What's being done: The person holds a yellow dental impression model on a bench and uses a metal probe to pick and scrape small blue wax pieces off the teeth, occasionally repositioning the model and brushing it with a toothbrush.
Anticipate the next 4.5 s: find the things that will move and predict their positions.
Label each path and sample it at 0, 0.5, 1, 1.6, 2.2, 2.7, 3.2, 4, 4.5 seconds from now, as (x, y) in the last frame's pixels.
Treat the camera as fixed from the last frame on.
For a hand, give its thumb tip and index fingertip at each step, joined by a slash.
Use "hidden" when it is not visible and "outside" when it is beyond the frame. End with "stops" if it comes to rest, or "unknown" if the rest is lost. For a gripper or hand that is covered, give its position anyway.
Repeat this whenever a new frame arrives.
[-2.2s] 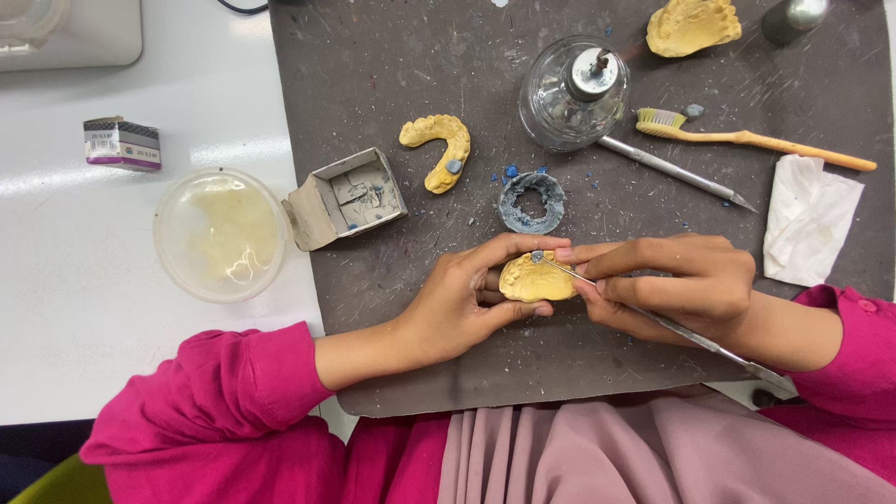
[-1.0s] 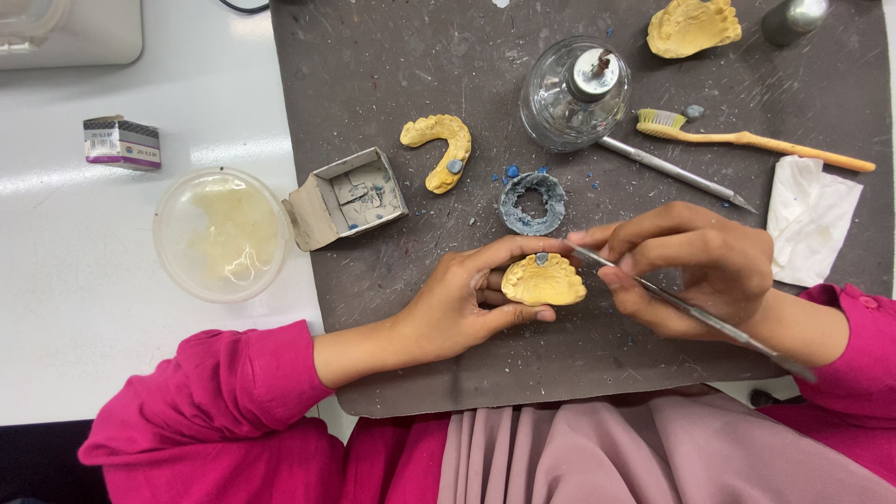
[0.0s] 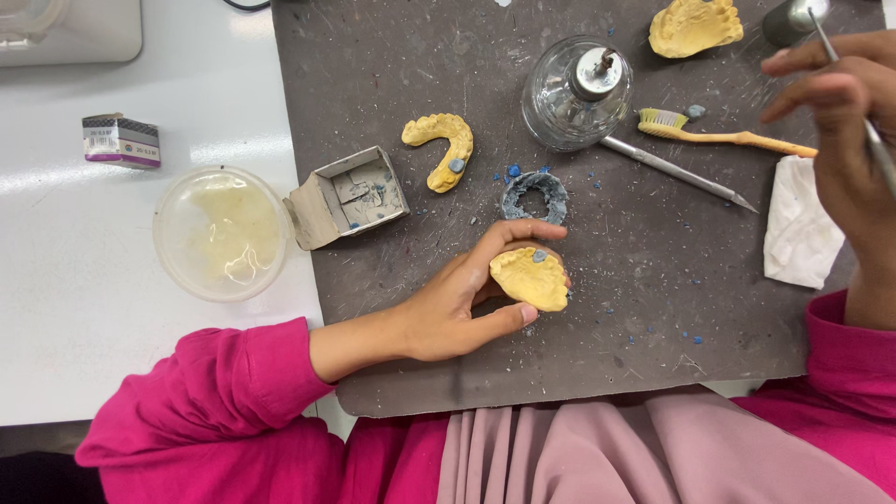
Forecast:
double-ended metal probe: (871, 132) (842, 156) (727, 279) (755, 264) (745, 262) (733, 260) (710, 263) (679, 286) (695, 268)
orange toothbrush: (755, 140) (763, 141) (662, 249) (701, 224) (694, 229) (677, 227) (654, 239) (630, 260) (638, 248)
left hand: (534, 314)/(554, 232) (545, 309)/(567, 245) (543, 306)/(567, 248) (540, 303)/(564, 241) (539, 310)/(571, 234) (536, 307)/(569, 235) (535, 315)/(568, 239) (494, 278)/(552, 252) (503, 279)/(553, 249)
right hand: (746, 132)/(762, 122) (743, 150)/(778, 157) (678, 261)/(670, 250) (679, 250)/(683, 243) (672, 255)/(682, 250) (652, 256)/(658, 250) (643, 254)/(662, 248) (621, 280)/(649, 274) (622, 264)/(651, 261)

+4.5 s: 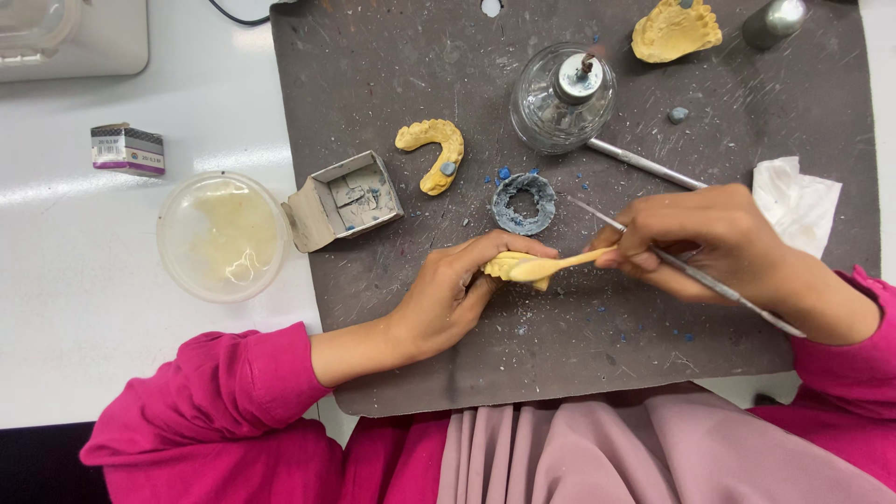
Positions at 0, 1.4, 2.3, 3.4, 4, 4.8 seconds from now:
yellow dental model: (517, 269) (492, 274) (535, 277) (492, 187) (453, 91) (541, 264)
double-ended metal probe: (685, 267) (646, 300) (666, 282) (730, 299) (685, 232) (723, 269)
orange toothbrush: (627, 248) (698, 177) stops
left hand: (498, 281)/(546, 251) (519, 285)/(485, 277) (528, 304)/(544, 256) (493, 220)/(488, 166) (464, 134)/(454, 67) (541, 290)/(548, 249)
right hand: (614, 264)/(642, 261) (576, 320)/(630, 294) (592, 292)/(646, 263) (753, 394)/(608, 299) (657, 230)/(633, 289) (600, 266)/(626, 245)

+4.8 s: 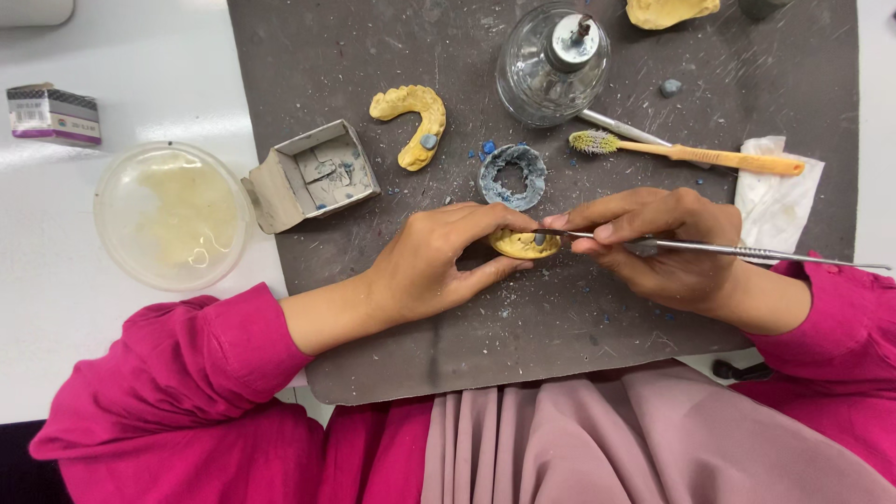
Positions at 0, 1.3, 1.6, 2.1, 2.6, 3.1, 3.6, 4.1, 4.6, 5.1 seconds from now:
double-ended metal probe: (707, 248) (665, 339) (669, 328) (695, 310) (679, 333) (673, 330) (695, 296) (703, 270) (704, 273) (693, 312)
right hand: (585, 244)/(612, 222) (568, 275)/(594, 271) (568, 270)/(583, 262) (583, 277)/(584, 258) (573, 274)/(564, 253) (571, 279)/(575, 270) (572, 272)/(573, 263) (575, 269)/(593, 243) (575, 270)/(592, 244) (575, 277)/(578, 259)

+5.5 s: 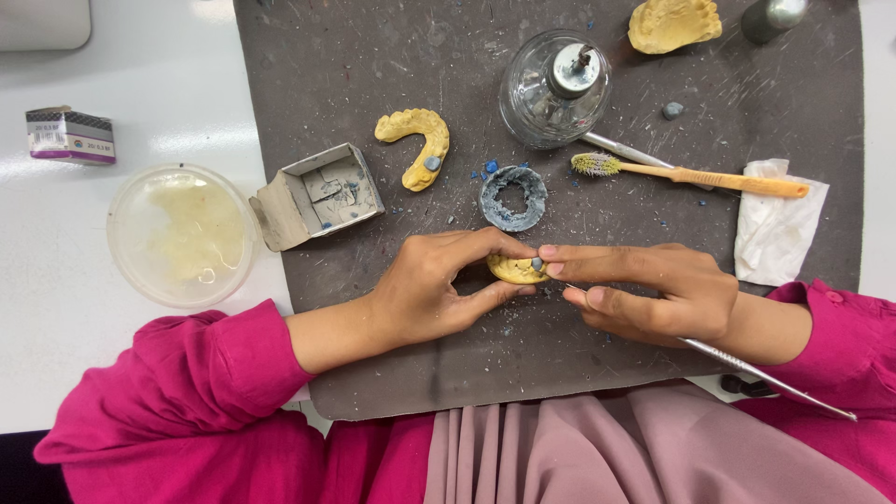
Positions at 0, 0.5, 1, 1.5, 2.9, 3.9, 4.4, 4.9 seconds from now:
yellow dental model: (519, 269) (526, 273) (530, 277) (533, 267) (515, 281) (519, 291) stops
double-ended metal probe: (692, 343) (707, 341) (718, 281) (669, 348) (673, 310) (657, 336) stops
left hand: (522, 292)/(526, 255) (521, 297)/(534, 256) (520, 302)/(531, 260) (519, 288)/(536, 251) (518, 321)/(530, 255) (517, 330)/(525, 269) (518, 329)/(526, 268) (510, 330)/(528, 274)
right hand: (576, 298)/(568, 281) (584, 297)/(582, 283) (598, 298)/(630, 268) (571, 302)/(602, 304) (577, 296)/(613, 286) (560, 315)/(588, 313) (556, 311)/(583, 311) (557, 312)/(577, 312)

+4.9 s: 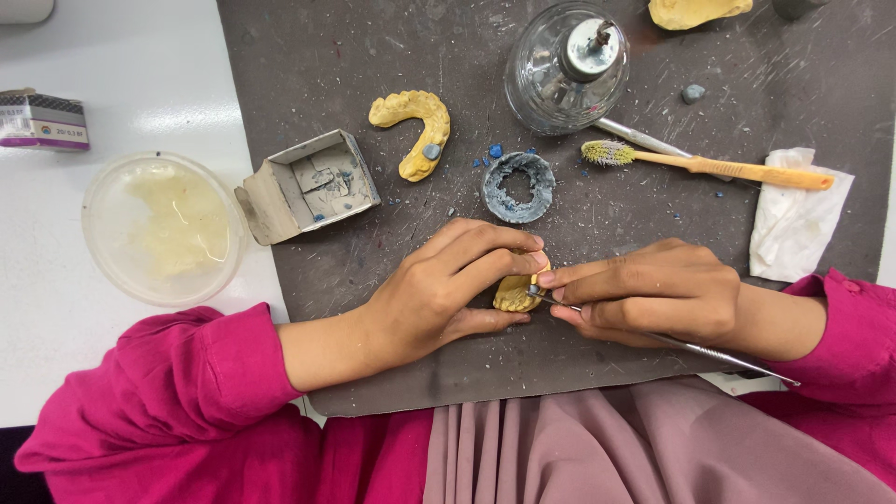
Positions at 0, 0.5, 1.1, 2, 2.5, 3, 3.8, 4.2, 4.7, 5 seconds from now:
right hand: (561, 306)/(583, 308) (560, 306)/(591, 310) (554, 306)/(582, 310) (555, 307)/(575, 308) (560, 302)/(595, 306) (562, 302)/(611, 312) (556, 304)/(588, 310) (555, 307)/(593, 315) (559, 306)/(576, 308) (561, 306)/(591, 308)

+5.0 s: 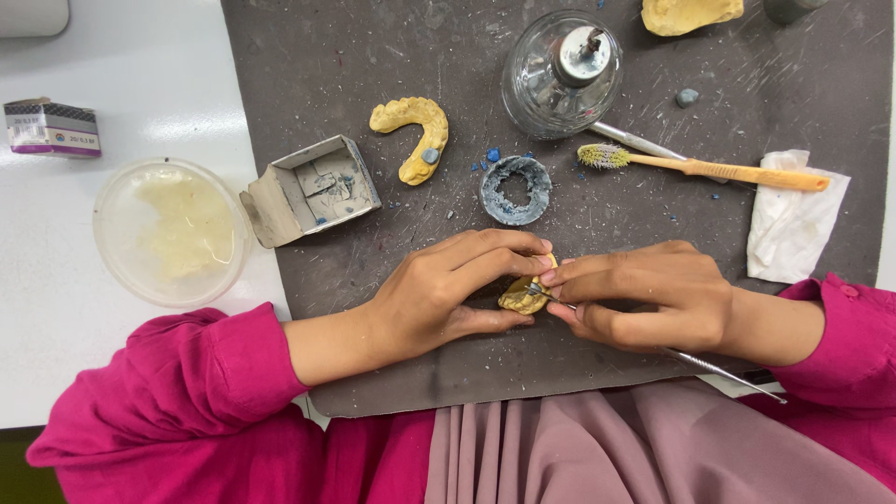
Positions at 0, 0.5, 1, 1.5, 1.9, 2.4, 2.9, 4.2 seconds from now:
yellow dental model: (528, 288) (527, 272) (528, 274) (530, 275) (537, 266) (540, 265) (539, 266) (527, 266)
double-ended metal probe: (661, 346) (660, 324) (665, 320) (703, 312) (692, 319) (693, 327) (693, 332) (656, 322)
left hand: (523, 320)/(539, 267) (506, 296)/(537, 218) (507, 295)/(544, 230) (506, 296)/(544, 237) (515, 297)/(540, 240) (524, 299)/(545, 248) (520, 301)/(542, 251) (512, 293)/(531, 210)
right hand: (560, 307)/(589, 309) (586, 256)/(539, 259) (587, 271)/(545, 273) (601, 269)/(584, 263) (581, 279)/(625, 287) (574, 286)/(618, 295) (574, 287)/(610, 295) (562, 309)/(589, 281)

